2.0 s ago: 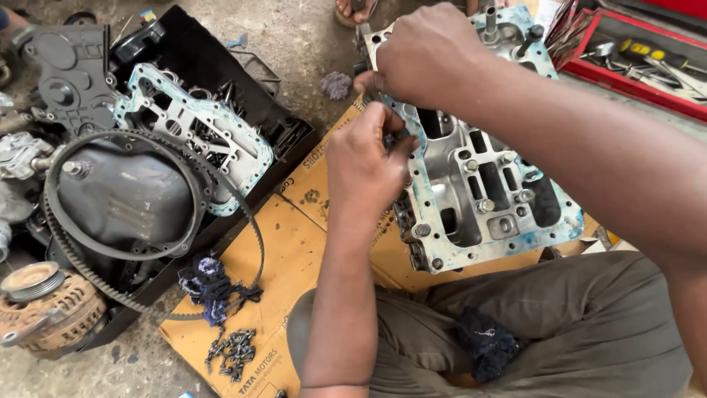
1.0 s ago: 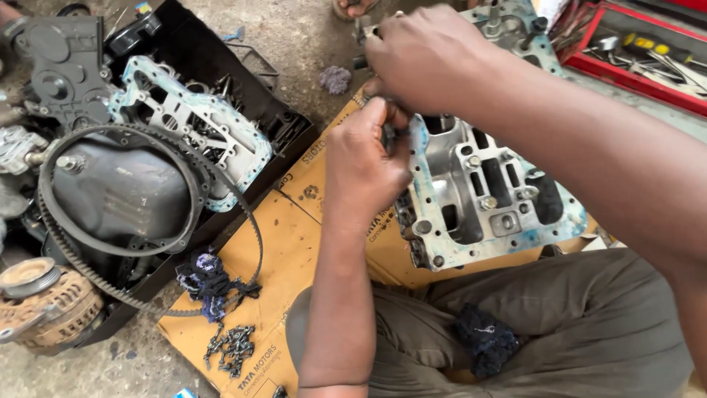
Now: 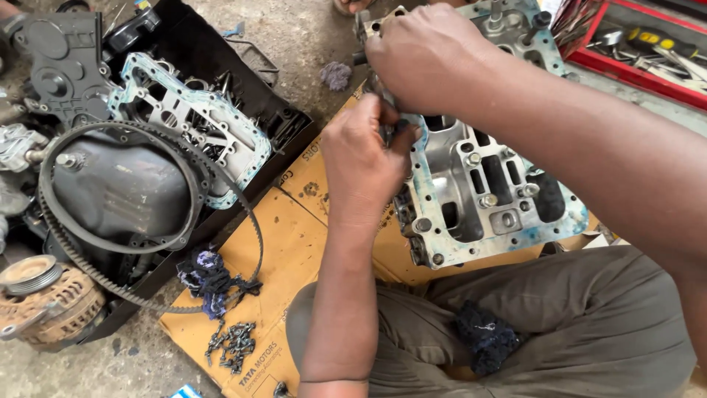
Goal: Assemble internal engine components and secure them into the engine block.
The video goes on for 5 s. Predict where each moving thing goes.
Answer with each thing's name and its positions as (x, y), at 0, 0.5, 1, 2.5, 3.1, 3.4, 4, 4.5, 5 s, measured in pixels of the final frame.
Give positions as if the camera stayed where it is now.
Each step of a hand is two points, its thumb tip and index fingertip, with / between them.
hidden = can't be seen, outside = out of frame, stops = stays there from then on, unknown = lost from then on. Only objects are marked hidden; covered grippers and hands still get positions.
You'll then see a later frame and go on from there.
blue-headed bolt: (388, 133) (398, 129) (401, 131) (399, 125) (406, 127) (409, 126) (395, 127) (398, 124) (391, 123)
left hand: (414, 130)/(391, 121) (405, 134)/(394, 121) (426, 140)/(390, 120) (408, 134)/(397, 115) (426, 134)/(400, 116) (416, 135)/(415, 115) (422, 136)/(396, 112) (415, 130)/(393, 103) (406, 128)/(394, 105)
right hand: (387, 87)/(408, 65) (363, 82)/(415, 77) (375, 85)/(407, 73) (459, 112)/(485, 100) (475, 123)/(486, 91) (475, 115)/(498, 88) (465, 114)/(502, 90) (453, 113)/(485, 100) (450, 114)/(493, 99)

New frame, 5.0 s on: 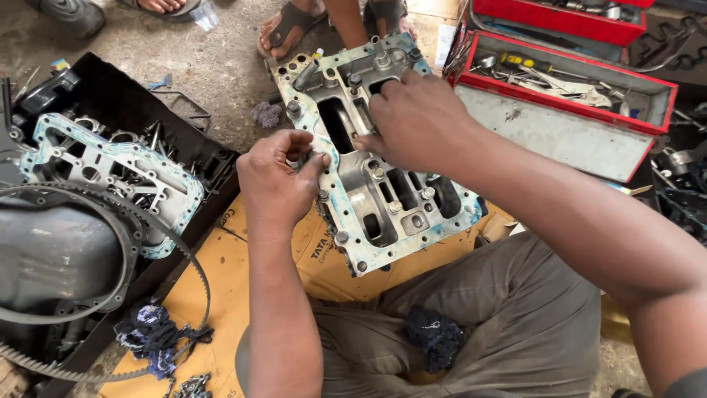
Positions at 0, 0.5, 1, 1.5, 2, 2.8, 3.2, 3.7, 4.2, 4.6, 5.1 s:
right hand: (362, 143)/(398, 127) (359, 138)/(394, 133) (365, 143)/(378, 122) (352, 142)/(386, 138) (356, 141)/(382, 135) (355, 140)/(383, 132) (362, 140)/(381, 135) (357, 137)/(385, 132) (364, 141)/(382, 141) (515, 90)/(536, 45) (528, 138)/(555, 97)

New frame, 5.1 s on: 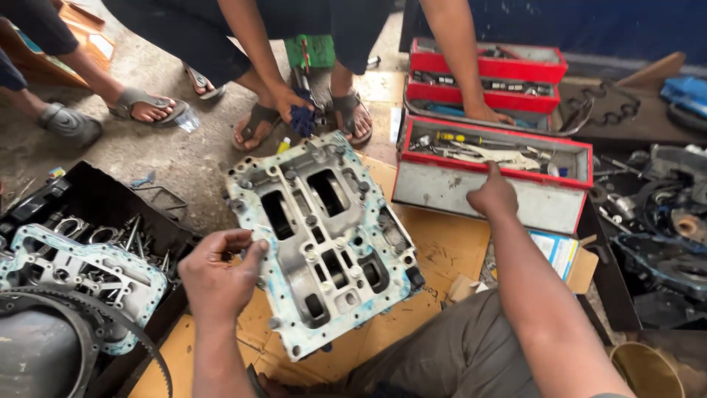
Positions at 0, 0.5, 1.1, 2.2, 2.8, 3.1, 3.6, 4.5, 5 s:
long dark hex bolt: (363, 187) hidden hidden (354, 184) (351, 190) (346, 187) (343, 179) (356, 188) (360, 190)
left hand: (258, 243)/(243, 235) (397, 217)/(373, 185) (378, 193)/(362, 171) (381, 192)/(374, 177) (366, 199)/(374, 178) (373, 196)/(360, 176) (370, 196)/(360, 178) (374, 199)/(375, 177) (382, 202)/(374, 172)
right hand: (471, 198)/(489, 160) (401, 230)/(406, 202) (400, 235)/(393, 216) (397, 236)/(393, 221) stops

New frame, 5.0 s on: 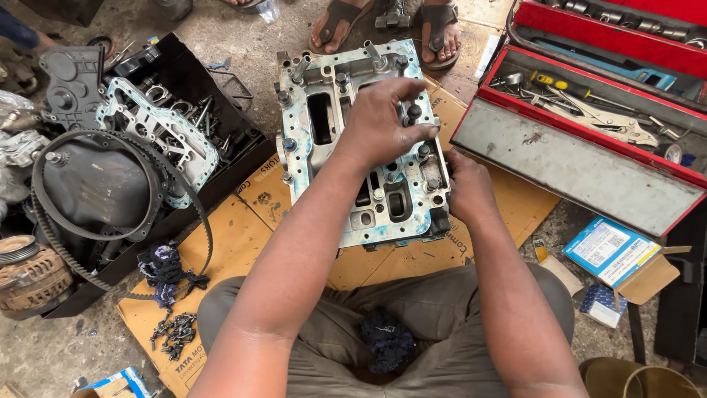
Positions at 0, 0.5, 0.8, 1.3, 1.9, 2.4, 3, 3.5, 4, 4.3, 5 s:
left hand: (428, 123)/(429, 88) (431, 123)/(417, 98) (424, 123)/(434, 90) (422, 117)/(414, 98) (416, 120)/(427, 105) (415, 117)/(425, 93) (422, 124)/(414, 102) (428, 129)/(417, 101) (427, 127)/(419, 106) (420, 125)/(411, 98) (415, 126)/(423, 100)
right hand: (437, 172)/(438, 157) (434, 172)/(437, 159) (435, 173)/(436, 158) (436, 175)/(437, 160) (441, 165)/(441, 153) (409, 198)/(431, 182) (409, 197)/(436, 188) (412, 200)/(435, 177) (415, 206)/(425, 179) (409, 203)/(427, 177) (408, 201)/(425, 183)

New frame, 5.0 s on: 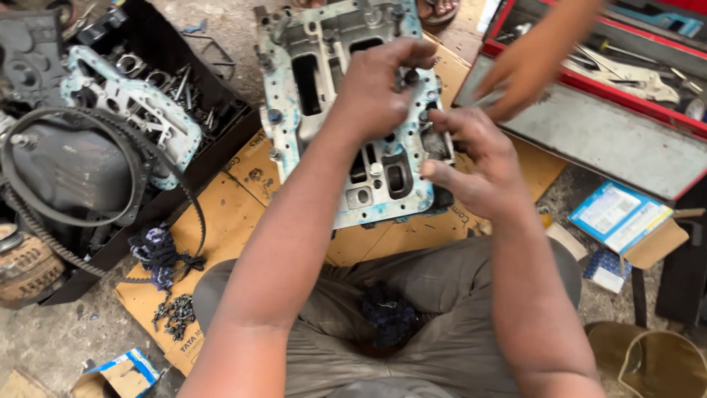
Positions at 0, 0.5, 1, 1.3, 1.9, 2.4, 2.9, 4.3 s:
left hand: (420, 81)/(428, 48) (431, 84)/(416, 59) (425, 88)/(414, 56) (431, 89)/(431, 49) (428, 86)/(413, 58) (428, 85)/(419, 56) (424, 81)/(429, 56) (421, 85)/(426, 64)
right hand: (415, 169)/(434, 147) (410, 165)/(444, 160) (413, 169)/(437, 151) (415, 158)/(445, 146) (410, 158)/(451, 158) (421, 164)/(440, 150) (414, 156)/(450, 158) (421, 134)/(429, 107)

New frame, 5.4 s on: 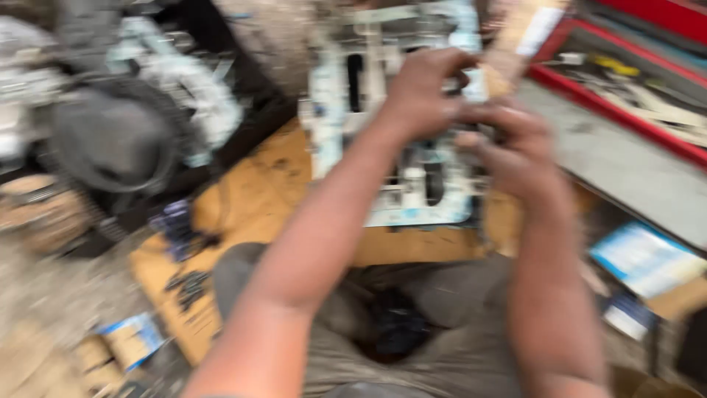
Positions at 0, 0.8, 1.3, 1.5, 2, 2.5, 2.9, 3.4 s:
left hand: (473, 98)/(477, 61) (482, 99)/(482, 65) (490, 94)/(485, 59) (484, 85)/(491, 60) (493, 94)/(491, 57) (490, 96)/(488, 62) (480, 98)/(495, 67) (433, 120)/(423, 93)
right hand: (462, 140)/(470, 124) (468, 138)/(488, 129) (478, 133)/(502, 119) (473, 127)/(501, 122) (479, 126)/(512, 138) (489, 130)/(510, 139) (489, 136)/(507, 141) (512, 119)/(534, 129)

